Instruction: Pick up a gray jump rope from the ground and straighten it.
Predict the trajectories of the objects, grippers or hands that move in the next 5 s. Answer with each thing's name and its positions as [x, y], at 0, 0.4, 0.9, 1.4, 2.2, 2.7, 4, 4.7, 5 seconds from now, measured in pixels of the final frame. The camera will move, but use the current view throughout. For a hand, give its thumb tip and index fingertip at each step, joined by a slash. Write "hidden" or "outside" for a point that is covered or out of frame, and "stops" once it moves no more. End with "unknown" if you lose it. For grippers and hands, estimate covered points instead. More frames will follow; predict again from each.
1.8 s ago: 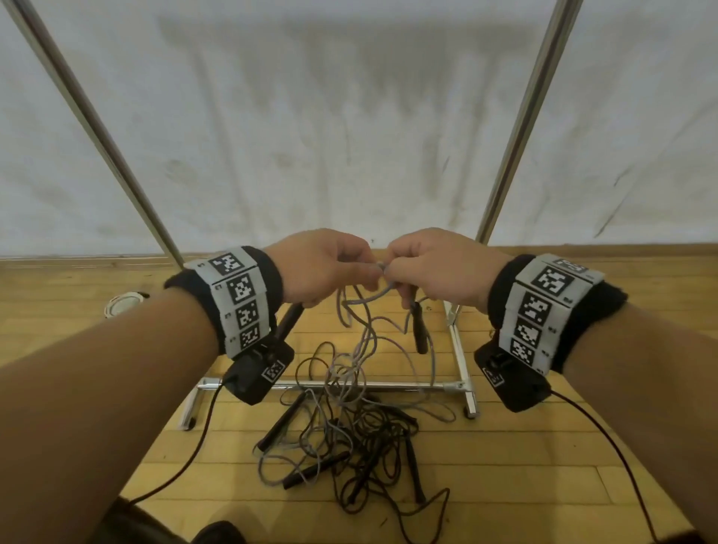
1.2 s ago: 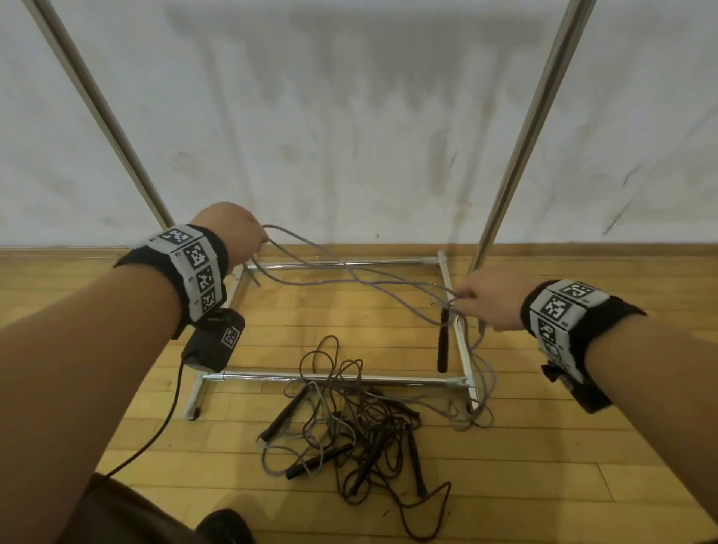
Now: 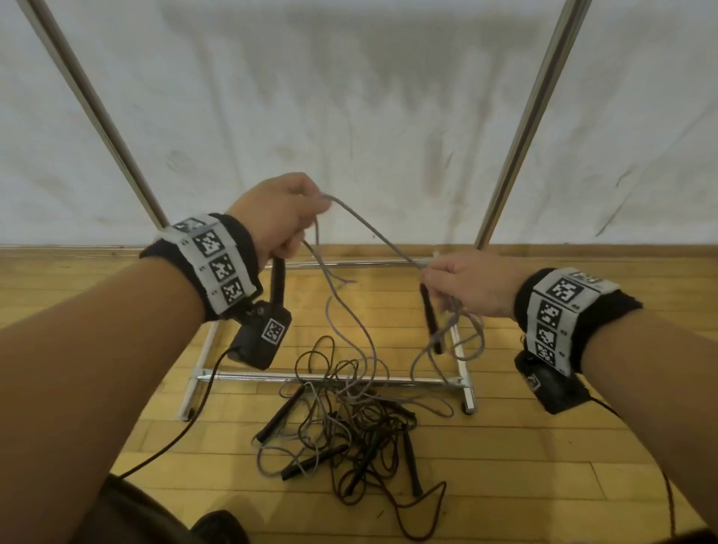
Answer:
gray jump rope with black handles: [365, 269] [372, 278] [375, 306] [337, 260] [374, 301] [356, 259] [364, 310] [388, 313] [382, 315]
left hand: [325, 205]/[317, 211] [272, 239]/[269, 228] [379, 255]/[378, 263] [240, 193]/[245, 207] [379, 241]/[372, 250] [296, 211]/[291, 221] [319, 250]/[324, 225] [404, 301]/[417, 260] [390, 292]/[418, 261]
right hand: [418, 270]/[431, 294] [441, 288]/[459, 312] [389, 255]/[401, 284] [455, 316]/[472, 339] [397, 259]/[409, 286] [449, 296]/[456, 316] [424, 294]/[430, 322] [392, 259]/[388, 284] [411, 235]/[410, 253]

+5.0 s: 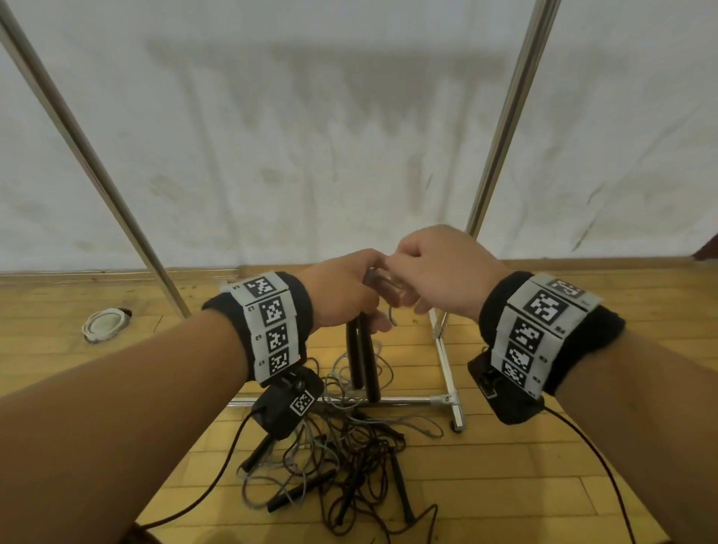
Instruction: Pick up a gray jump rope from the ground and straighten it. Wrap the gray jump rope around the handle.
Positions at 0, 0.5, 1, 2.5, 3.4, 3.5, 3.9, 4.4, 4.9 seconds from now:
gray jump rope with black handles: [365, 337] [382, 277] [366, 187] [395, 284] [384, 253] [367, 243] [405, 320] [391, 286] [388, 306]
left hand: [372, 313]/[398, 282] [345, 284]/[364, 286] [257, 208]/[278, 215] [395, 315]/[372, 285] [379, 269]/[365, 271] [361, 258]/[349, 262] [380, 315]/[373, 318] [369, 288]/[365, 287] [360, 311]/[362, 317]
right hand: [390, 258]/[390, 275] [388, 281]/[394, 286] [507, 164]/[523, 184] [407, 260]/[401, 272] [406, 248]/[414, 280] [396, 262]/[403, 288] [409, 275]/[420, 290] [455, 249]/[456, 258] [406, 285]/[427, 301]

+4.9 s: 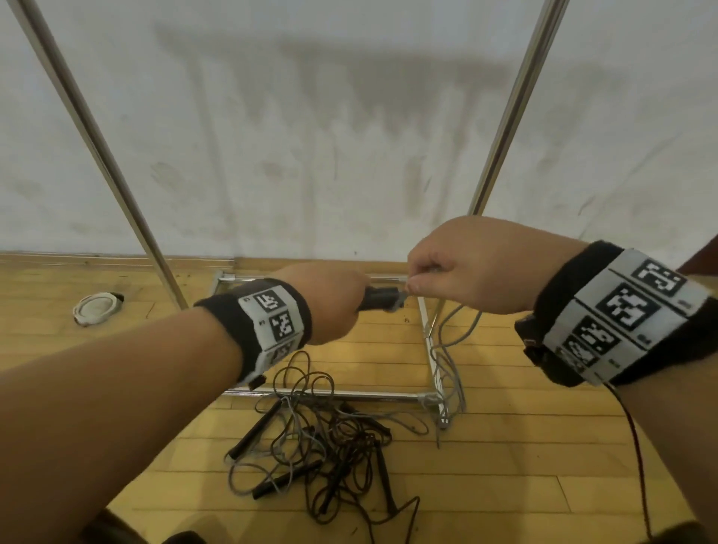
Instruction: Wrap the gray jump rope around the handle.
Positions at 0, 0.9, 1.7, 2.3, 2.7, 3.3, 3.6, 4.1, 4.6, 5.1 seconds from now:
gray jump rope with black handles: [384, 298] [356, 268] [378, 232] [406, 325] [394, 233] [390, 338] [387, 255] [365, 236] [361, 196] [361, 308]
left hand: [356, 303]/[358, 308] [328, 282]/[325, 287] [368, 246]/[358, 253] [388, 316]/[394, 299] [385, 250]/[372, 257] [374, 322]/[381, 308] [356, 270]/[347, 197] [374, 309]/[385, 284] [377, 208]/[363, 227] [362, 332]/[360, 324]
right hand: [402, 278]/[421, 294] [385, 283]/[392, 304] [394, 261]/[400, 296] [398, 284]/[410, 293] [393, 252]/[398, 285] [369, 319]/[375, 301] [384, 249]/[391, 276] [363, 252]/[380, 286] [398, 265]/[411, 293] [368, 292]/[386, 320]

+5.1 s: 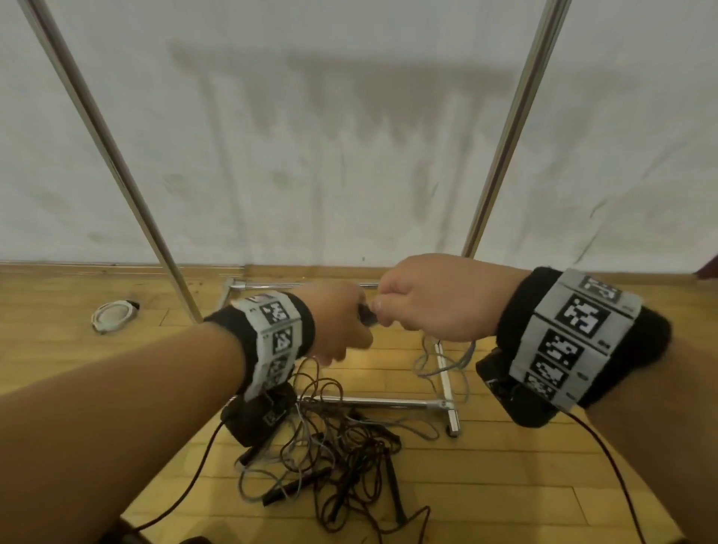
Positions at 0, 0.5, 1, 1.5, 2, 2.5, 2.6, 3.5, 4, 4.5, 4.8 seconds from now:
gray jump rope with black handles: [367, 314] [360, 251] [397, 345] [355, 246] [399, 365] [342, 247] [345, 247] [326, 252] [340, 251] [364, 296] [346, 255]
left hand: [368, 337]/[366, 330] [366, 241]/[365, 275] [377, 364]/[364, 360] [374, 228]/[368, 262] [381, 381]/[368, 377] [368, 259]/[358, 266] [372, 233]/[362, 265] [341, 267]/[337, 268] [359, 230]/[363, 258] [372, 311]/[371, 304] [373, 257]/[370, 254]
right hand: [372, 298]/[391, 325] [384, 285]/[393, 315] [385, 311]/[407, 318] [388, 280]/[399, 305] [387, 308]/[406, 323] [388, 281]/[400, 305] [387, 276]/[398, 301] [353, 286]/[368, 309] [383, 285]/[389, 308] [380, 286]/[393, 297] [383, 274]/[390, 295]

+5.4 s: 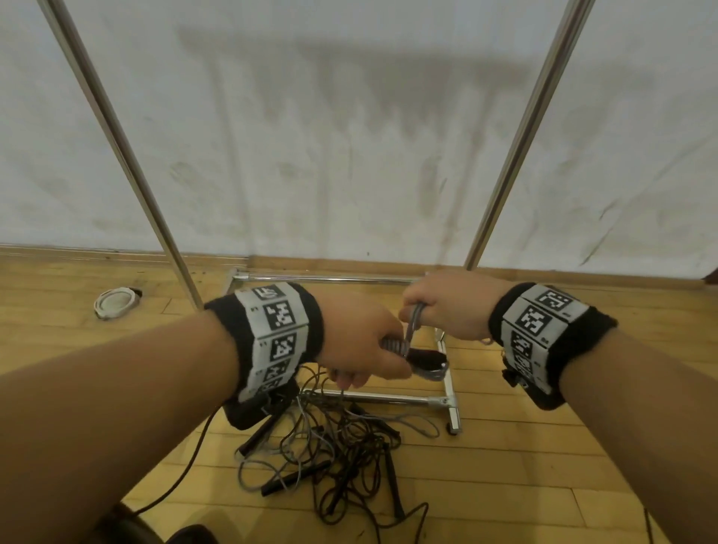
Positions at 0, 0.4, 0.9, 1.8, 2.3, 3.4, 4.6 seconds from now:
gray jump rope with black handles: [409, 353] [351, 268] [366, 269] [368, 285] [349, 279] [350, 278] [352, 284]
left hand: [411, 368]/[390, 370] [373, 264]/[371, 270] [408, 234]/[400, 263] [411, 251]/[402, 257] [388, 250]/[385, 247] [388, 255]/[386, 256] [390, 218]/[389, 244]
right hand: [402, 313]/[412, 324] [390, 261]/[394, 278] [401, 280]/[405, 303] [403, 221]/[400, 223] [415, 202]/[398, 222] [410, 253]/[402, 239] [386, 232]/[392, 220]

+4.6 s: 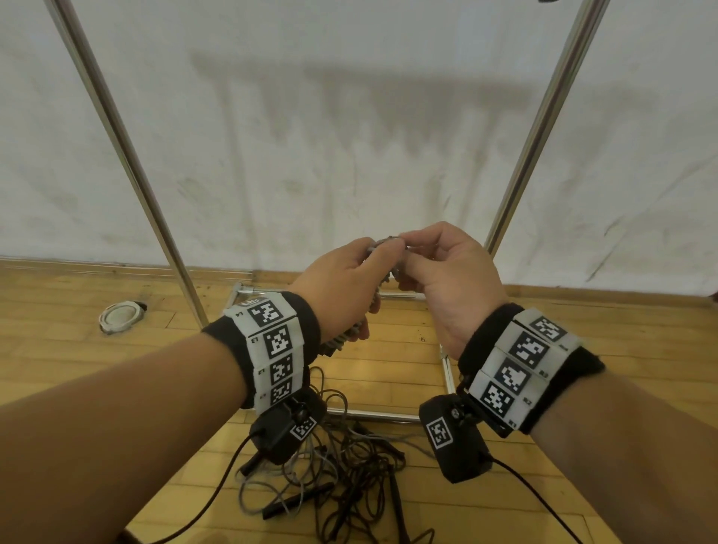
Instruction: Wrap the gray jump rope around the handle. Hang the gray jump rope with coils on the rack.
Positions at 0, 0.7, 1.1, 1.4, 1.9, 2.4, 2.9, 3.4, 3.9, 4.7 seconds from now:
gray jump rope with black handles: [359, 305] [358, 309] [357, 309] [350, 307] [346, 298] [350, 291] [350, 287] [362, 302] [356, 297] [368, 288]
left hand: [398, 240]/[397, 265] [393, 242]/[392, 272] [389, 242]/[389, 275] [378, 241]/[377, 280] [379, 237]/[380, 280] [380, 208]/[389, 275] [383, 211]/[382, 268] [403, 276]/[402, 267] [409, 259]/[396, 264] [399, 302]/[374, 291]
right hand: [394, 253]/[399, 242] [391, 257]/[395, 239] [392, 253]/[391, 232] [388, 248]/[382, 226] [391, 244]/[378, 222] [388, 240]/[383, 222] [404, 238]/[397, 223] [399, 251]/[394, 261] [412, 258]/[398, 270] [404, 261]/[407, 280]

